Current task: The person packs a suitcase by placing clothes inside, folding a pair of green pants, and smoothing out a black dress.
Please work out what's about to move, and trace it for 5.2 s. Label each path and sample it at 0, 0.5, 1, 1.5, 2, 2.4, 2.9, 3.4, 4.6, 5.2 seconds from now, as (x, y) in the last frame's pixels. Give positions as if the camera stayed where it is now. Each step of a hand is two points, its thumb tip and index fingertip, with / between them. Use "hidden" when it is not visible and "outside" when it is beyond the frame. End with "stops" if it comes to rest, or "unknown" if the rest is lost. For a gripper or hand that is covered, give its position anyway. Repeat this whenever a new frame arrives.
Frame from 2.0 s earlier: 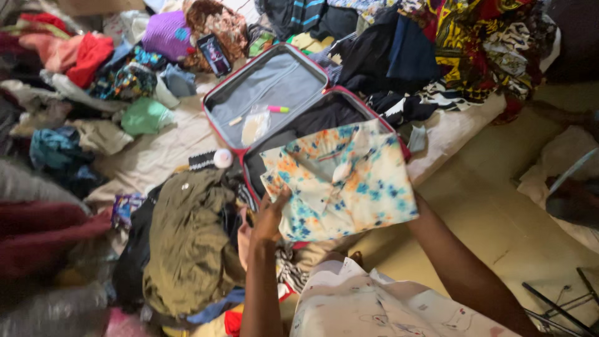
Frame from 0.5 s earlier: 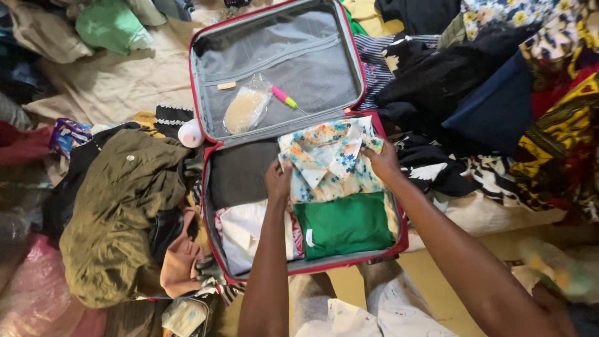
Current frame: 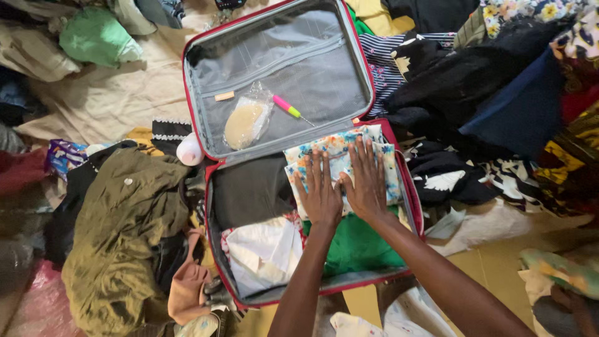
folded white floral shirt: (343, 170) (339, 174) (348, 201) stops
olive green pants: (124, 239) (124, 239) (124, 239) (124, 239) (124, 239) (132, 241) (163, 237) (208, 204) (136, 315) outside
left hand: (341, 178)/(322, 151) (336, 175)/(318, 150) (342, 231)/(311, 204) outside outside outside outside outside outside outside
right hand: (342, 173)/(354, 144) (336, 167)/(347, 139) (362, 236)/(365, 204) outside outside outside outside/(122, 304) outside/(37, 315) outside unknown

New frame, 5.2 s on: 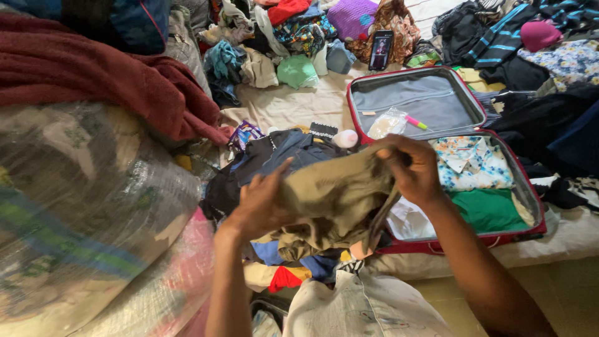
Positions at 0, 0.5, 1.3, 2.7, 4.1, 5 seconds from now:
olive green pants: (332, 199) (325, 218) (325, 212) (313, 218) (313, 214) (357, 206)
left hand: (305, 222)/(295, 156) (317, 182)/(323, 164) (339, 191)/(335, 166) (294, 223)/(285, 211) (271, 192)/(268, 186) (242, 202)/(257, 187)
right hand: (379, 153)/(372, 153) (359, 198)/(351, 177) (353, 153)/(338, 148) (337, 192)/(348, 179) (375, 174)/(375, 167) (485, 142)/(487, 131)

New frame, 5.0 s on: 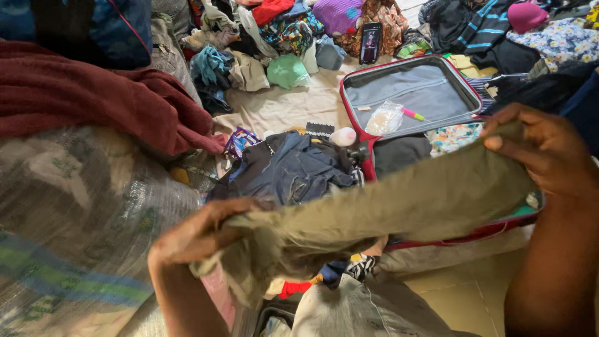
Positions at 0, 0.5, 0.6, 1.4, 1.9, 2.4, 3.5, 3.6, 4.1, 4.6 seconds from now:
olive green pants: (360, 215) (321, 194) (320, 192) (317, 190) (314, 189) (313, 191) (325, 184) (331, 185) (321, 191) (307, 192)
left hand: (241, 227)/(255, 209) (294, 187)/(277, 170) (303, 198)/(286, 184) (394, 223)/(373, 192) (372, 194)/(366, 193) (387, 196)/(380, 196) (347, 207)/(330, 202) (339, 217)/(325, 205) (322, 242)/(319, 234) (316, 223)/(316, 223)
right hand: (488, 143)/(489, 131) (380, 157)/(391, 156) (373, 192)/(385, 180) (399, 170)/(388, 174) (391, 188)/(385, 184) (408, 185)/(400, 184) (438, 138)/(439, 134) (462, 137)/(462, 132) (448, 151)/(444, 145) (452, 158)/(453, 151)

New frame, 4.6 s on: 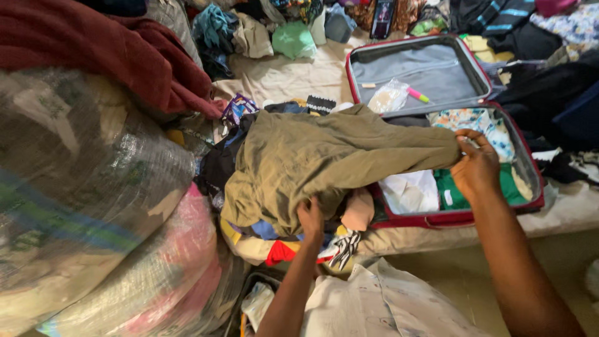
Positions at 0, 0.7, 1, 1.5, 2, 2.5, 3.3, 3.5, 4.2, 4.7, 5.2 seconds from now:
olive green pants: (309, 164) (307, 164) (314, 171) (315, 183) (315, 183) (314, 159) (316, 155) (318, 160) (315, 159) (306, 123) (312, 152)
left hand: (315, 197)/(314, 198) (303, 201)/(294, 182) (261, 228)/(252, 205) (295, 265)/(285, 262) (276, 280)/(259, 279) (236, 118)/(237, 130) (258, 188)/(253, 196) (262, 201)/(247, 201) (263, 211)/(271, 217) (204, 131)/(208, 128) (242, 201)/(245, 205)
right hand: (461, 140)/(463, 133) (433, 157)/(432, 152) (423, 181)/(421, 178) (407, 231)/(420, 222) (415, 222)/(419, 222) (404, 153)/(401, 152) (395, 176)/(400, 171) (402, 168)/(413, 168) (394, 167)/(391, 173) (410, 113)/(403, 110) (396, 179)/(395, 176)

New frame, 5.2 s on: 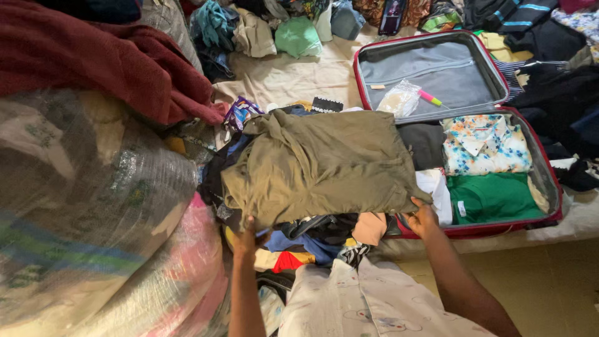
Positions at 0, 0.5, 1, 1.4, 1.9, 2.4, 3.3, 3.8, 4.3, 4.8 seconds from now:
olive green pants: (323, 166) (321, 166) (327, 162) (332, 158) (330, 152) (345, 162) (338, 166) (324, 161) (333, 159) (335, 160)
left hand: (251, 217)/(254, 220) (259, 216)/(238, 217) (383, 159)/(371, 152) (387, 156)/(381, 144) (302, 170)/(290, 170) (288, 184)/(280, 180) (308, 124)/(310, 113) (352, 177)/(345, 132) (296, 201)/(300, 189) (318, 209)/(309, 200)
right hand: (410, 194)/(408, 191) (413, 197)/(411, 200) (419, 192)/(419, 198) (424, 196)/(427, 203) (370, 149)/(381, 153) (311, 140)/(316, 141) (335, 140)/(327, 149) (415, 116)/(392, 109) (447, 151)/(433, 146) (450, 173)/(441, 173)

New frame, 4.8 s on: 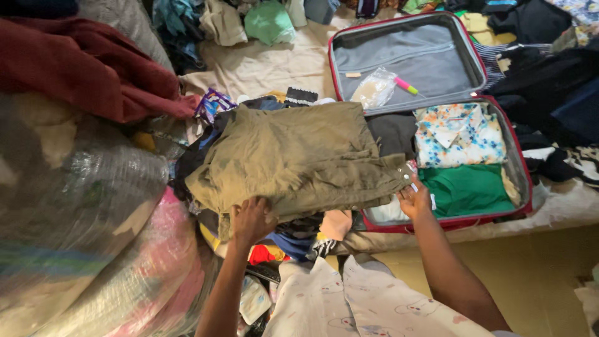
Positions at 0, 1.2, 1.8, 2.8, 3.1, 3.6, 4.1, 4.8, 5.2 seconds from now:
olive green pants: (295, 164) (302, 168) (290, 167) (289, 183) (289, 181) (281, 183) (298, 182) (266, 189) (259, 187)
left hand: (275, 218)/(266, 208) (293, 122)/(286, 112) (240, 130)/(243, 121) (259, 201)/(265, 188) (268, 210)/(274, 197) (272, 218)/(269, 197) (201, 185)/(192, 176) (171, 164)/(183, 168) (211, 149)/(214, 134)
right hand: (414, 172)/(407, 171) (346, 115)/(344, 97) (353, 117)/(351, 106) (361, 184)/(374, 182) (379, 174)/(388, 171) (323, 189)/(333, 165) (225, 169)/(236, 166) (221, 188)/(219, 181) (255, 170)/(239, 174)

